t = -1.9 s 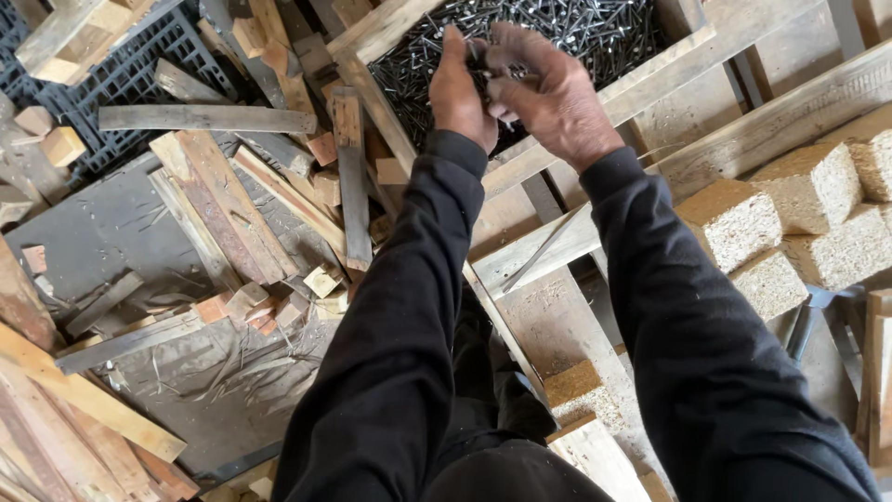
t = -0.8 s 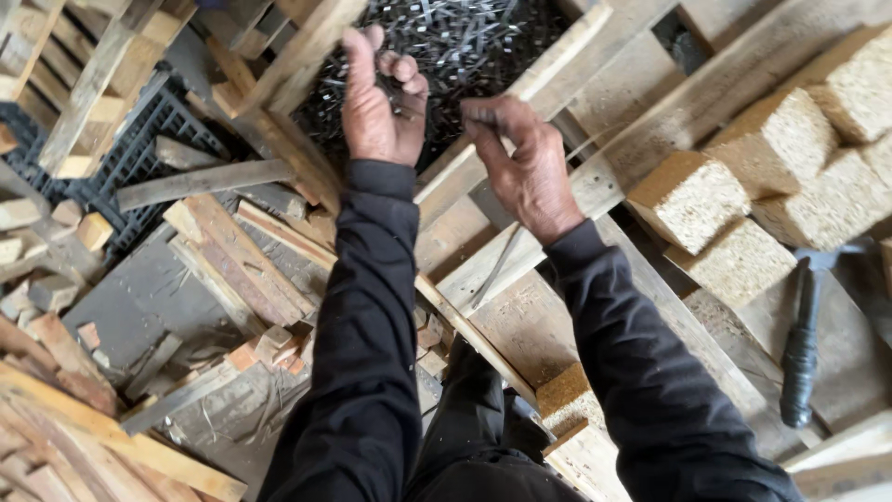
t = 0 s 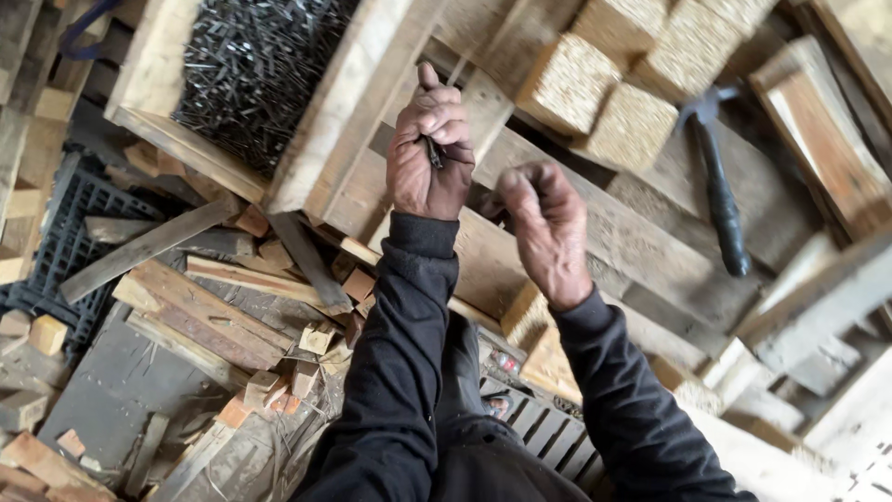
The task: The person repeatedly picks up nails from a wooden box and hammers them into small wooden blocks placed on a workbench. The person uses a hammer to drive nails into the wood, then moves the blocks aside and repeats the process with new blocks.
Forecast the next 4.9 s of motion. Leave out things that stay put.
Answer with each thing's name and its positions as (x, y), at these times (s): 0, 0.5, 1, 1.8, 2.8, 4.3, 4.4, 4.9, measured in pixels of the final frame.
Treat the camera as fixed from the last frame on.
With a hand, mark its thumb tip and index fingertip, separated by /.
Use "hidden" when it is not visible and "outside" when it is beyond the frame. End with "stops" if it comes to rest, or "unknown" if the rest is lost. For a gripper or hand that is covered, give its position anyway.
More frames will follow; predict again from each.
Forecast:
claw hammer with black grip: (715, 167) (715, 167) (715, 167) (656, 158) outside outside outside outside
handful of steel nails: (433, 149) (652, 451) outside (660, 401) (716, 455) (741, 465) (739, 464) (752, 472)
left hand: (416, 96)/(424, 68) (690, 414)/(702, 428) outside (676, 424)/(677, 408) (727, 468)/(723, 458) (741, 496)/(746, 492) (740, 495)/(744, 491) (760, 480)/(771, 478)
right hand: (511, 180)/(507, 186) outside outside (685, 237)/(697, 219) outside outside outside outside

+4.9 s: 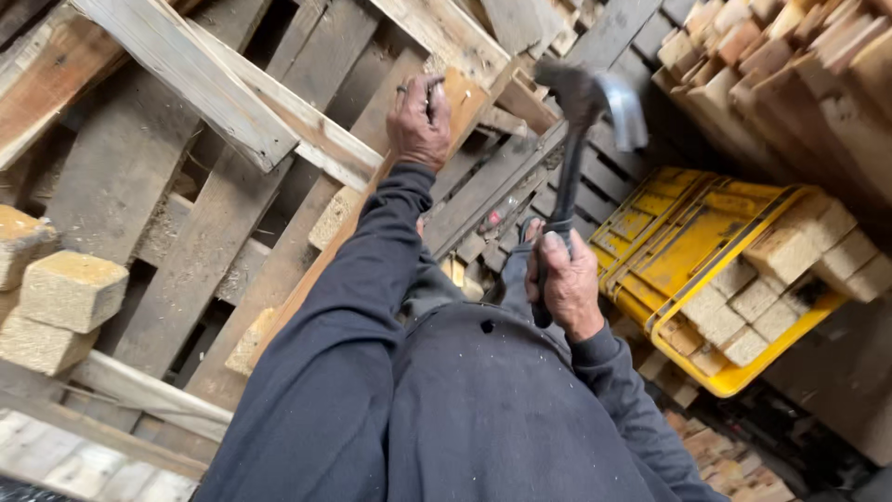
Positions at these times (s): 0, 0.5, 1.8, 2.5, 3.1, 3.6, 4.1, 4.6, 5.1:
claw hammer with black grip: (570, 179) (544, 200) (518, 165) (669, 148) (768, 143) (874, 119) (599, 106) (541, 143) (530, 152)
handful of steel nails: (426, 95) hidden hidden (408, 99) (415, 100) (421, 100) (424, 111) (428, 123) (416, 119)
left hand: (437, 85)/(436, 70) (448, 153)/(404, 105) (430, 171)/(387, 152) (409, 86)/(409, 90) (416, 88)/(424, 93) (420, 83)/(424, 78) (410, 74)/(414, 83) (396, 80)/(413, 96) (423, 94)/(425, 90)
right hand: (548, 231)/(535, 236) (534, 241)/(524, 256) (513, 205)/(519, 217) (644, 203)/(605, 196) (733, 165)/(685, 175) (806, 154)/(760, 161) (575, 182)/(573, 196) (537, 203)/(540, 212) (529, 203)/(528, 212)

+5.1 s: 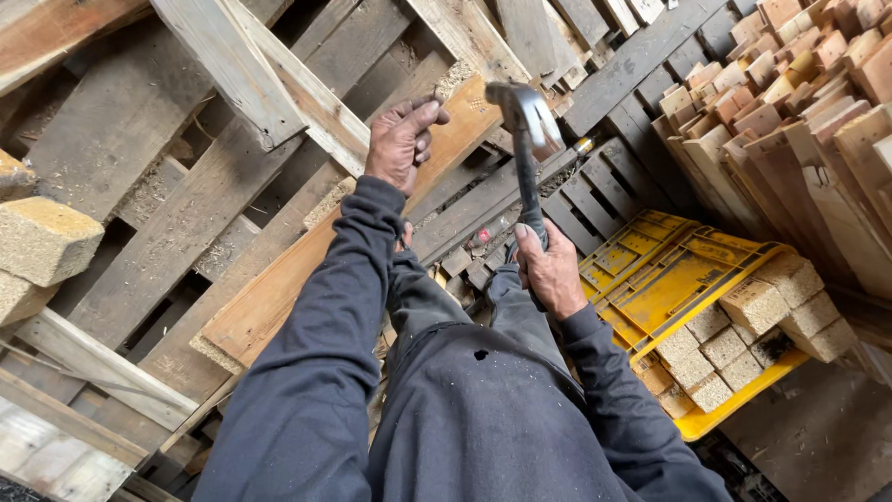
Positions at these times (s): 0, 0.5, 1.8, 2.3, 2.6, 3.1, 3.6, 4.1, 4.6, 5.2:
claw hammer with black grip: (527, 179) (541, 175) (673, 108) (545, 142) (507, 156) (250, 156) (264, 161) stops
handful of steel nails: (422, 128) (429, 113) (382, 82) (342, 133) (320, 162) (338, 200) (353, 230) hidden hidden hidden
long orange-brown wooden plank: (351, 223) (351, 223) (351, 223) (351, 223) (351, 223) (370, 201) (383, 205) (360, 198) (362, 196) (349, 213)
pressed chipboard block: (329, 204) (329, 204) (329, 204) (329, 204) (329, 204) (329, 204) (329, 204) (323, 189) stops
left hand: (433, 106)/(435, 102) (465, 114)/(462, 105) (373, 56)/(376, 64) (395, 48)/(396, 60) (336, 137)/(331, 138) (376, 239)/(315, 202) (385, 238)/(342, 205) (371, 236)/(315, 198) (366, 237)/(307, 200) (364, 239)/(311, 209)
right hand: (519, 226)/(517, 235) (525, 232)/(527, 240) (648, 165)/(619, 192) (548, 199)/(554, 220) (508, 202)/(518, 219) (304, 176)/(291, 138) (427, 253)/(420, 229) (389, 216)/(363, 154) (384, 210)/(360, 163) (409, 225)/(394, 173)

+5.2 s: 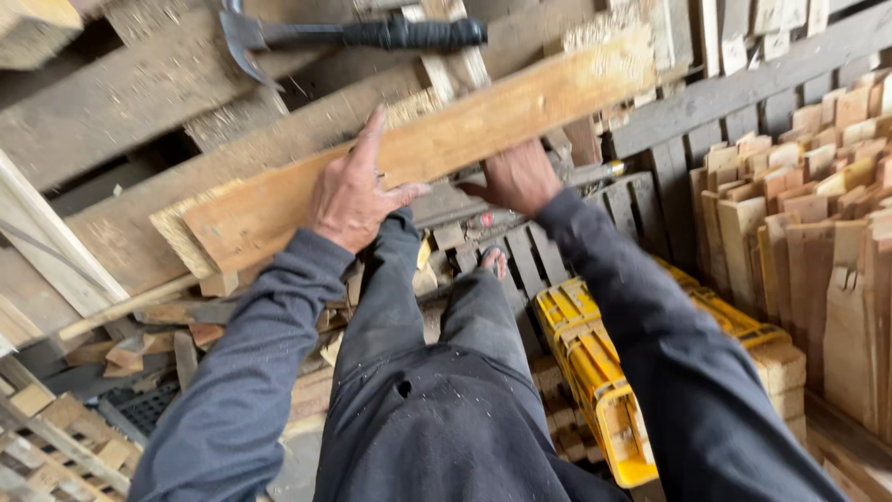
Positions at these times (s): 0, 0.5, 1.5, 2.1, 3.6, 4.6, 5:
claw hammer with black grip: (341, 35) (320, 24) (342, 29) (519, 203) (670, 119) (557, 169) (511, 182)
handful of steel nails: hidden (321, 120) (312, 166) (357, 144) (375, 95) (375, 87) (356, 129)
left hand: (420, 184)/(375, 124) (306, 101)/(327, 77) (299, 136)/(319, 133) (377, 135)/(386, 139) (383, 77)/(385, 97) (380, 70)/(385, 64) (387, 113)/(386, 106)
right hand: (459, 189)/(466, 125) (411, 51)/(410, 24) (426, 59)/(428, 22) (506, 274)/(519, 281) (600, 250)/(570, 249) (549, 253)/(547, 269) (511, 251)/(518, 260)

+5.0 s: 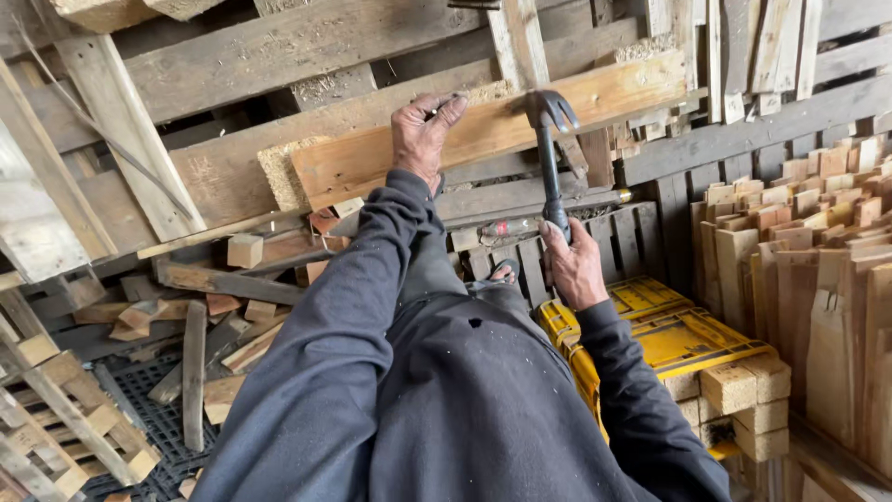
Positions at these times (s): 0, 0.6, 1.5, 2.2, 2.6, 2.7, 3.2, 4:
claw hammer with black grip: (551, 174) (584, 192) (717, 202) (566, 191) (501, 81) (432, 18) (395, 10) (395, 10)
handful of steel nails: (433, 112) (453, 121) (421, 91) (420, 93) (377, 99) (360, 114) (288, 178) hidden
long orange-brown wooden plank: (491, 128) (491, 128) (491, 128) (491, 128) (491, 128) (491, 128) (491, 128) (487, 108)
pressed chipboard block: (284, 173) (284, 173) (284, 173) (284, 173) (284, 173) (284, 173) (303, 162) (346, 144)
left hand: (462, 101)/(461, 96) (490, 136)/(488, 127) (427, 72)/(420, 68) (422, 77)/(422, 62) (385, 86)/(388, 86) (347, 124)/(363, 131) (284, 155)/(291, 144) (324, 160)/(326, 163)
right hand: (546, 230)/(550, 241) (556, 254)/(551, 256) (674, 261)/(641, 229) (546, 237)/(543, 237) (505, 145)/(519, 147) (469, 92)/(486, 84) (421, 234)/(404, 206) (393, 154)/(377, 122)

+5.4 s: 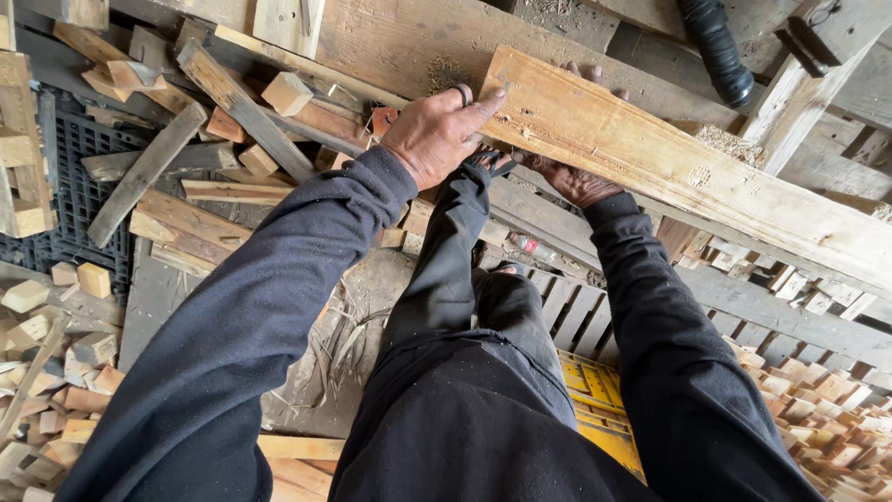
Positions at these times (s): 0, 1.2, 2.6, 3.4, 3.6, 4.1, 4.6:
claw hammer with black grip: (708, 31) (708, 31) outside (621, 194) (630, 184) (659, 170) (632, 166)
handful of steel nails: hidden (442, 125) (468, 101) (518, 82) (519, 87) (517, 77) hidden
left hand: (476, 132)/(505, 88) (430, 103)/(445, 83) (466, 62)/(480, 67) (544, 79)/(542, 70) (546, 89)/(546, 78) (538, 61)/(544, 50) outside
right hand: (515, 154)/(539, 84) (630, 139)/(656, 86) (703, 91)/(718, 66) (603, 251)/(604, 264) (617, 259)/(616, 275) (646, 254)/(634, 252) (639, 221)/(627, 240)

